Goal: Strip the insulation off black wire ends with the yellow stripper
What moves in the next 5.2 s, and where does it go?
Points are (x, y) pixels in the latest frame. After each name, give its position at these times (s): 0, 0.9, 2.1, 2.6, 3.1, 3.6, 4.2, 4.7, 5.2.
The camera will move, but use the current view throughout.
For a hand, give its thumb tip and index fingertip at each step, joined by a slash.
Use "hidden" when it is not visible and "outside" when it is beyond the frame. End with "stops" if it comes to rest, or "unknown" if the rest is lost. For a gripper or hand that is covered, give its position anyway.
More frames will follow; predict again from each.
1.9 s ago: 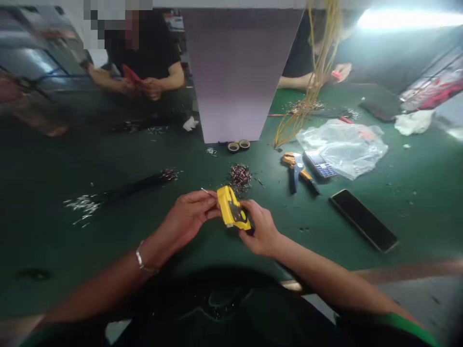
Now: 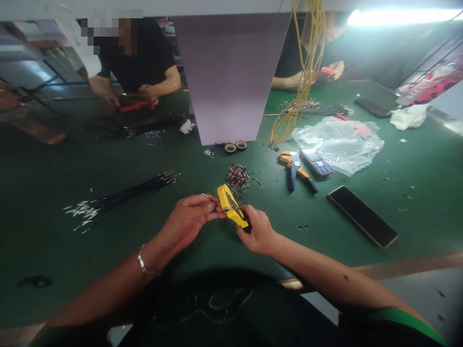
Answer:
yellow and black wire stripper: (235, 211) (243, 198) (239, 208) (240, 210) (241, 211) (241, 210) (240, 210) (237, 212) (231, 227)
left hand: (217, 204)/(215, 202) (218, 202)/(218, 199) (221, 225)/(230, 224) (219, 218)/(222, 221) (219, 213)/(224, 217) (223, 216)/(227, 220) (212, 230)/(216, 234) (194, 212)/(192, 232) (213, 219)/(214, 232)
right hand: (240, 225)/(236, 214) (239, 214)/(239, 206) (231, 225)/(232, 214) (231, 230)/(230, 214) (234, 232)/(230, 214) (232, 233)/(229, 218) (232, 234)/(227, 219) (231, 237)/(226, 222) (231, 251)/(220, 236)

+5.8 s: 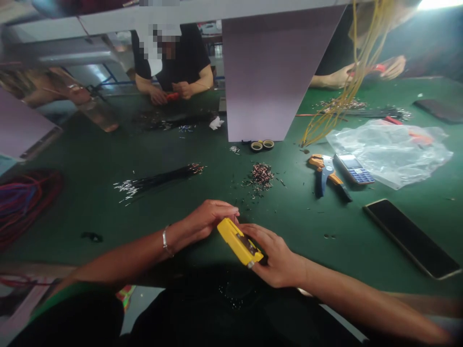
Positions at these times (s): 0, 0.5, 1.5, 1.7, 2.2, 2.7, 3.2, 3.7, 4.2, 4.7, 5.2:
yellow and black wire stripper: (245, 247) (268, 204) (250, 217) (241, 223) (238, 232) (237, 233) (237, 233) (237, 233) (237, 233) (240, 230) (241, 202)
thin black wire: hidden (241, 234) (212, 209) (211, 208) (214, 212) (220, 216) (225, 214) (229, 220) (220, 212) (212, 202) (209, 196)
left hand: (240, 210)/(238, 215) (249, 225)/(245, 231) (214, 196)/(216, 200) (214, 196)/(215, 201) (219, 201)/(219, 207) (226, 215)/(227, 220) (228, 219)/(231, 220) (230, 225)/(235, 225) (224, 210)/(228, 210) (218, 199)/(221, 198) (213, 191)/(216, 191)
right hand: (253, 258)/(239, 232) (251, 221)/(252, 211) (251, 226)/(253, 220) (248, 230)/(250, 219) (243, 229)/(243, 224) (225, 209)/(226, 211) (229, 210)/(231, 213) (230, 214)/(234, 218) (239, 205)/(241, 208) (250, 237)/(246, 223) (255, 209)/(244, 204)

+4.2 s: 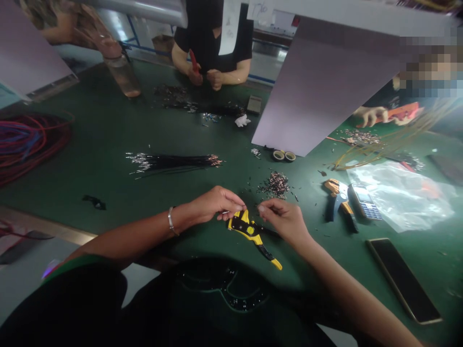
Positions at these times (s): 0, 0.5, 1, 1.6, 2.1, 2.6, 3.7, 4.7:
yellow and black wire stripper: (254, 235) (253, 233) (272, 207) (272, 207) (281, 206) (282, 202) (282, 210) (270, 219)
thin black wire: (237, 210) (231, 198) (230, 191) (237, 198) (247, 198) (258, 202) (261, 211) (252, 215)
left hand: (243, 210)/(246, 210) (239, 196)/(241, 196) (235, 188)/(237, 188) (242, 197)/(244, 196) (248, 200)/(253, 201) (256, 205)/(262, 202) (261, 213)/(265, 216) (259, 218)/(259, 222)
right hand: (260, 208)/(259, 212) (258, 242)/(256, 227) (280, 217)/(267, 209) (268, 227)/(260, 207) (271, 233)/(263, 208) (269, 229)/(262, 207) (269, 229)/(263, 214) (269, 232)/(266, 212)

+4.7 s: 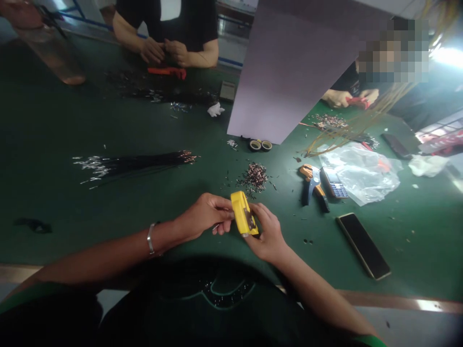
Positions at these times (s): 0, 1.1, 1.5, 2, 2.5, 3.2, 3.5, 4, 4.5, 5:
yellow and black wire stripper: (247, 218) (244, 221) (244, 220) (243, 219) (246, 212) (245, 214) (248, 211) (258, 206) (254, 207) (247, 205)
thin black wire: (229, 216) hidden hidden hidden (233, 215) (230, 217) (237, 213) (237, 209) (249, 207) (239, 198)
left hand: (236, 218)/(236, 222) (237, 223)/(230, 230) (240, 223)/(231, 232) (230, 226)/(229, 232) (236, 222)/(237, 227) (234, 223)/(238, 228) (239, 217)/(239, 225) (236, 211)/(244, 205) (245, 210)/(256, 210) (244, 194)/(246, 200)
right hand: (249, 230)/(243, 209) (249, 228)/(247, 205) (249, 228)/(246, 210) (248, 229)/(245, 216) (249, 228)/(246, 220) (248, 228)/(247, 224) (248, 225)/(249, 224) (247, 220)/(249, 219) (245, 223)/(247, 221) (239, 224)/(242, 220)

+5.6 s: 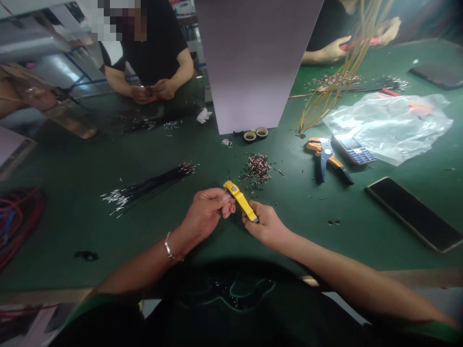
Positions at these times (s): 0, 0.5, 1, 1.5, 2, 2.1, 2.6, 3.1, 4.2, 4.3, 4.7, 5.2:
yellow and black wire stripper: (243, 203) (242, 209) (242, 204) (244, 204) (245, 204) (245, 204) (246, 203) (243, 203) (247, 204) (246, 206) (241, 208) (240, 212)
thin black wire: (228, 199) (227, 206) (228, 202) (227, 202) (226, 203) (226, 202) (227, 201) (225, 202) (233, 208) (232, 209) (226, 216) hidden
left hand: (234, 196)/(227, 211) (235, 204)/(226, 217) (235, 199)/(225, 216) (235, 199)/(225, 215) (233, 200)/(225, 213) (233, 201)/(225, 214) (232, 199)/(227, 211) (232, 199)/(231, 207) (235, 210)/(240, 207) (236, 212)/(239, 213) (231, 218)/(229, 224) (230, 225)/(227, 224)

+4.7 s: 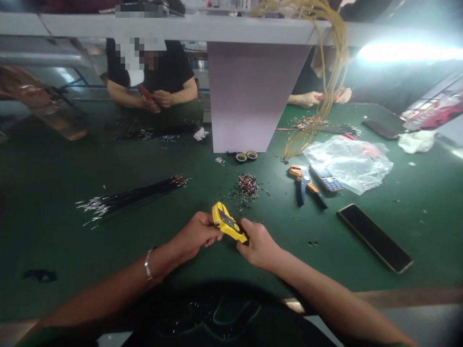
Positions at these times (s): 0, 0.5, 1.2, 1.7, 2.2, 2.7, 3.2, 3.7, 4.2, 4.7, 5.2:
yellow and black wire stripper: (231, 225) (229, 229) (228, 228) (230, 227) (234, 219) (231, 217) (232, 221) (234, 219) (233, 219) (233, 218) (247, 207)
thin black wire: (216, 231) hidden hidden hidden (224, 222) (222, 223) (214, 229) (222, 226) (221, 224) (223, 224) (215, 217)
left hand: (222, 235)/(220, 240) (220, 241)/(217, 240) (219, 242)/(217, 240) (222, 238)/(217, 237) (226, 226)/(227, 226) (223, 227)/(225, 225) (218, 235)/(217, 230) (228, 228)/(226, 229) (226, 226)/(221, 225) (226, 225)/(226, 228) (221, 218)/(219, 221)
right hand: (242, 242)/(244, 238) (242, 242)/(240, 238) (243, 239)/(241, 235) (242, 239)/(241, 236) (234, 241)/(234, 237) (236, 239)/(234, 234) (242, 236)/(241, 232) (233, 236)/(234, 234) (235, 241)/(234, 237) (233, 241)/(233, 235) (246, 230)/(246, 223)

